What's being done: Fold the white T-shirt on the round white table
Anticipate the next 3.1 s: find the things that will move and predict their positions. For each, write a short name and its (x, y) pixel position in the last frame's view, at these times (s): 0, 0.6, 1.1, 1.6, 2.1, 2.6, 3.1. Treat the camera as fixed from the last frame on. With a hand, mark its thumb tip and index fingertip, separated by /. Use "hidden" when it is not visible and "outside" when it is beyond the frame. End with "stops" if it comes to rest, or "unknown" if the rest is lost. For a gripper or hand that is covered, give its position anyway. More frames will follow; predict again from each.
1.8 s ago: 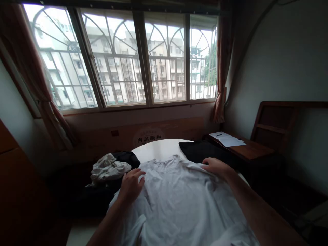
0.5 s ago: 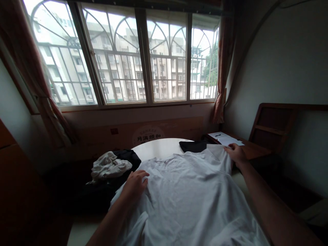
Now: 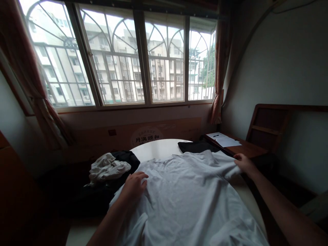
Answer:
white T-shirt: (183, 202) (183, 202) (182, 204) (182, 203) (178, 199) (175, 198) (176, 201)
left hand: (144, 181)/(149, 178) (145, 182)/(148, 180) (145, 183)/(149, 180) (145, 184)/(149, 181) (145, 186)/(148, 181) (146, 186)/(150, 181) (133, 181)/(131, 181)
right hand: (234, 161)/(233, 159) (231, 162)/(228, 155) (210, 160)/(211, 155) unknown

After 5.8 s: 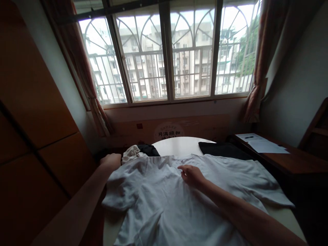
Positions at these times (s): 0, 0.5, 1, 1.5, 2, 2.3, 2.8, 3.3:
white T-shirt: (186, 204) (188, 198) (187, 194) (187, 197) (185, 191) (185, 183) (188, 179) (186, 182)
right hand: (184, 172)/(178, 167) (198, 159)/(200, 157) (199, 160)/(199, 158) (213, 162)/(212, 162) (215, 147)/(220, 151) (208, 134)/(210, 136) (205, 149)/(202, 148) (233, 226)/(217, 209)

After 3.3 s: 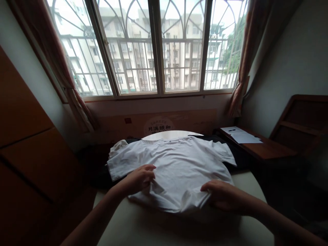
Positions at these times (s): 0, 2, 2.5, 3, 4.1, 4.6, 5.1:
white T-shirt: (175, 172) (182, 209) (180, 201) (180, 201) (170, 175) (171, 173) (172, 171)
right hand: (216, 205)/(203, 193) outside unknown

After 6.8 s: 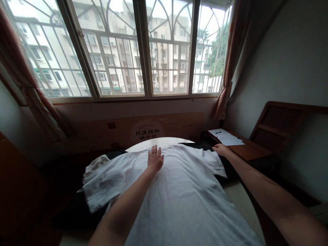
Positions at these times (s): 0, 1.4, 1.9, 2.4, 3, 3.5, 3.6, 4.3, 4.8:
left hand: (163, 156)/(160, 148) outside/(262, 234) outside/(270, 241) (195, 162)/(198, 158) (197, 146)/(193, 143) (188, 147)/(187, 142) (186, 149)/(185, 145) (181, 159)/(182, 154) (202, 178)/(202, 178)
right hand: (212, 147)/(212, 149) (218, 148)/(218, 149) (217, 150)/(217, 146) (214, 147)/(214, 148) (202, 157)/(199, 148) (210, 163)/(206, 163) (206, 166)/(202, 167) (207, 177)/(204, 166) (211, 171)/(206, 164)

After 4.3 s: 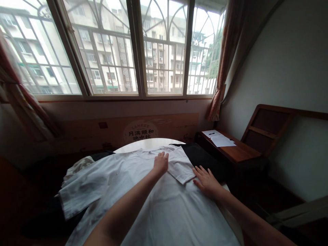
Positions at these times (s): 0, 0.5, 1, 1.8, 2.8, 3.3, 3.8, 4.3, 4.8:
white T-shirt: (153, 195) (152, 195) (155, 191) (149, 190) stops
left hand: (169, 162)/(171, 156) (188, 181)/(189, 181) (178, 152)/(180, 151) (183, 150)/(183, 147) (187, 153)/(182, 148) (196, 164)/(192, 157) (198, 189)/(195, 175) (185, 190)/(180, 174) (185, 191)/(181, 175)
right hand: (194, 180)/(192, 169) (198, 174)/(194, 167) (197, 172)/(192, 165) (200, 176)/(200, 164) unknown

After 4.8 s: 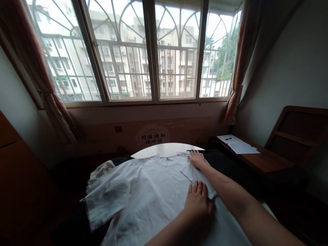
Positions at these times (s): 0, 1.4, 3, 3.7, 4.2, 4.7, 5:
white T-shirt: (163, 198) (163, 198) (178, 206) (180, 205) (182, 205) stops
left hand: (216, 205)/(206, 185) (176, 180)/(179, 178) (86, 177)/(88, 174) (121, 164)/(121, 146) (119, 205)/(114, 184) (111, 210)/(124, 196) (112, 213)/(124, 200)
right hand: (189, 155)/(192, 151) (224, 181)/(224, 176) outside/(96, 206) (126, 159)/(110, 170) (124, 165)/(118, 168) (145, 170)/(145, 171) (158, 176)/(161, 167)

